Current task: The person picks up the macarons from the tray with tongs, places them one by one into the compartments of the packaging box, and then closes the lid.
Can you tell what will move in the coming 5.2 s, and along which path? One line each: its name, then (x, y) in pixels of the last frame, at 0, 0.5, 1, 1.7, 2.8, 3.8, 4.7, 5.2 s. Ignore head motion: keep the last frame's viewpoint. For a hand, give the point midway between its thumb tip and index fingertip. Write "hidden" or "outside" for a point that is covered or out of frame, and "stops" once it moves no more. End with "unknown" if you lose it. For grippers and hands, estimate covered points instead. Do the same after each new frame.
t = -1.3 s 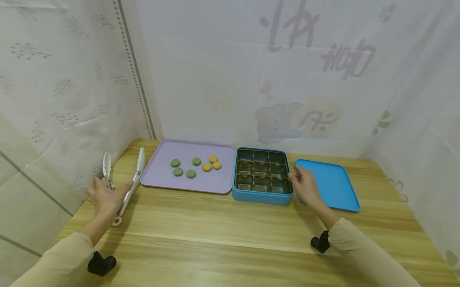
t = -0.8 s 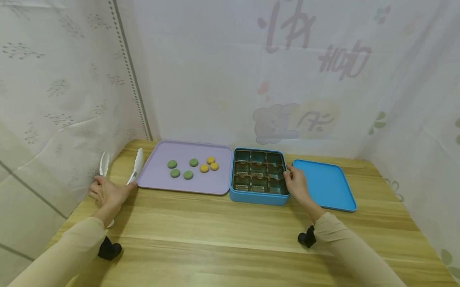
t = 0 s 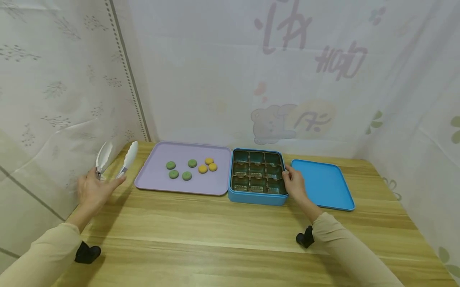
white and steel tongs: (108, 178) (119, 184) (129, 188) (133, 185) (146, 180) (204, 182) (207, 181) (185, 176)
green macaron: (174, 174) (174, 174) (174, 174) (174, 174) (189, 166) (242, 180) (241, 185) (241, 188)
left hand: (103, 173) (121, 178) (131, 187) (135, 186) (149, 180) (205, 184) (208, 182) (185, 177)

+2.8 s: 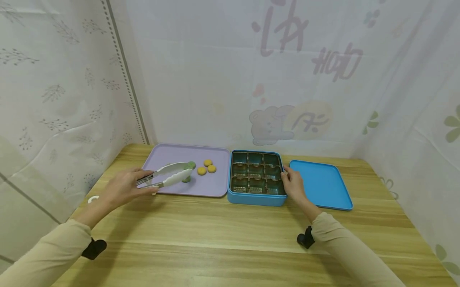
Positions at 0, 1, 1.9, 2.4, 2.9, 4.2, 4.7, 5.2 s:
white and steel tongs: (145, 183) (203, 183) (206, 183) (184, 177) (136, 179) (135, 181) (134, 181) (131, 183)
green macaron: (188, 167) (241, 181) (240, 186) stops
left hand: (148, 183) (204, 185) (208, 184) (185, 178) (139, 177) (138, 178) (137, 179) (134, 181)

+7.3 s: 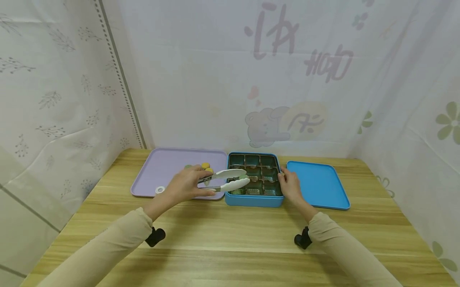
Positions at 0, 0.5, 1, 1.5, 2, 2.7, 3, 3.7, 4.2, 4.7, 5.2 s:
white and steel tongs: (206, 184) (222, 186) (226, 186) (223, 186) (173, 185) (147, 193) stops
green macaron: (243, 177) (255, 183) (257, 184) (255, 188) (253, 192) stops
left hand: (207, 185) (221, 189) (226, 188) (222, 189) (174, 186) (148, 193) stops

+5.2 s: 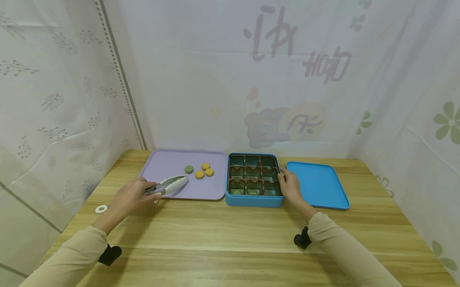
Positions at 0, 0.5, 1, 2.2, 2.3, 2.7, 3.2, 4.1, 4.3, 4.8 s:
white and steel tongs: (149, 192) (156, 185) (185, 176) (215, 175) (215, 175) (210, 175) (174, 175) (156, 180) stops
green macaron: (178, 181) (187, 173) (215, 164) (238, 170) (237, 172) (235, 178) stops
left hand: (151, 191) (159, 185) (189, 176) (216, 177) (217, 177) (213, 178) (174, 174) (157, 179) stops

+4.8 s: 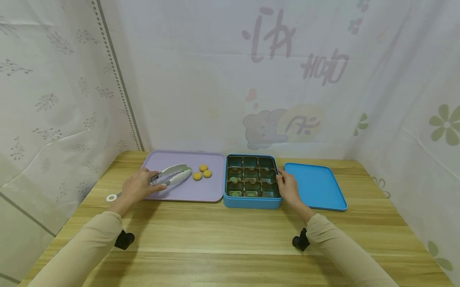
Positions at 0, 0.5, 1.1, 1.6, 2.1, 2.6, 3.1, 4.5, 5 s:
white and steel tongs: (154, 182) (153, 181) (163, 177) (184, 175) (208, 176) (219, 178) (221, 178) (163, 187) (165, 187)
green macaron: (186, 169) (185, 167) (197, 161) (219, 161) (243, 166) (251, 171) (252, 173) (251, 180) (251, 180)
left hand: (155, 181) (154, 180) (164, 176) (186, 175) (210, 177) (221, 179) (223, 179) (164, 187) (165, 187)

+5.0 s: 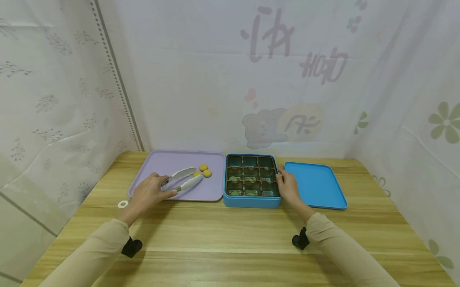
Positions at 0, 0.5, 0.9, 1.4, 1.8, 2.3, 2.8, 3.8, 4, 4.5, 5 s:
white and steel tongs: (165, 187) (166, 186) (165, 186) (167, 182) (180, 174) (198, 167) (207, 167) (210, 167) (206, 168) (182, 177) (173, 186)
yellow macaron: (196, 175) (197, 174) (197, 174) (200, 168) (212, 163) (229, 157) (235, 160) hidden hidden (235, 167) (235, 167)
left hand: (165, 186) (166, 186) (166, 186) (169, 181) (181, 175) (200, 169) (209, 170) (210, 172) (208, 171) (183, 177) (173, 185)

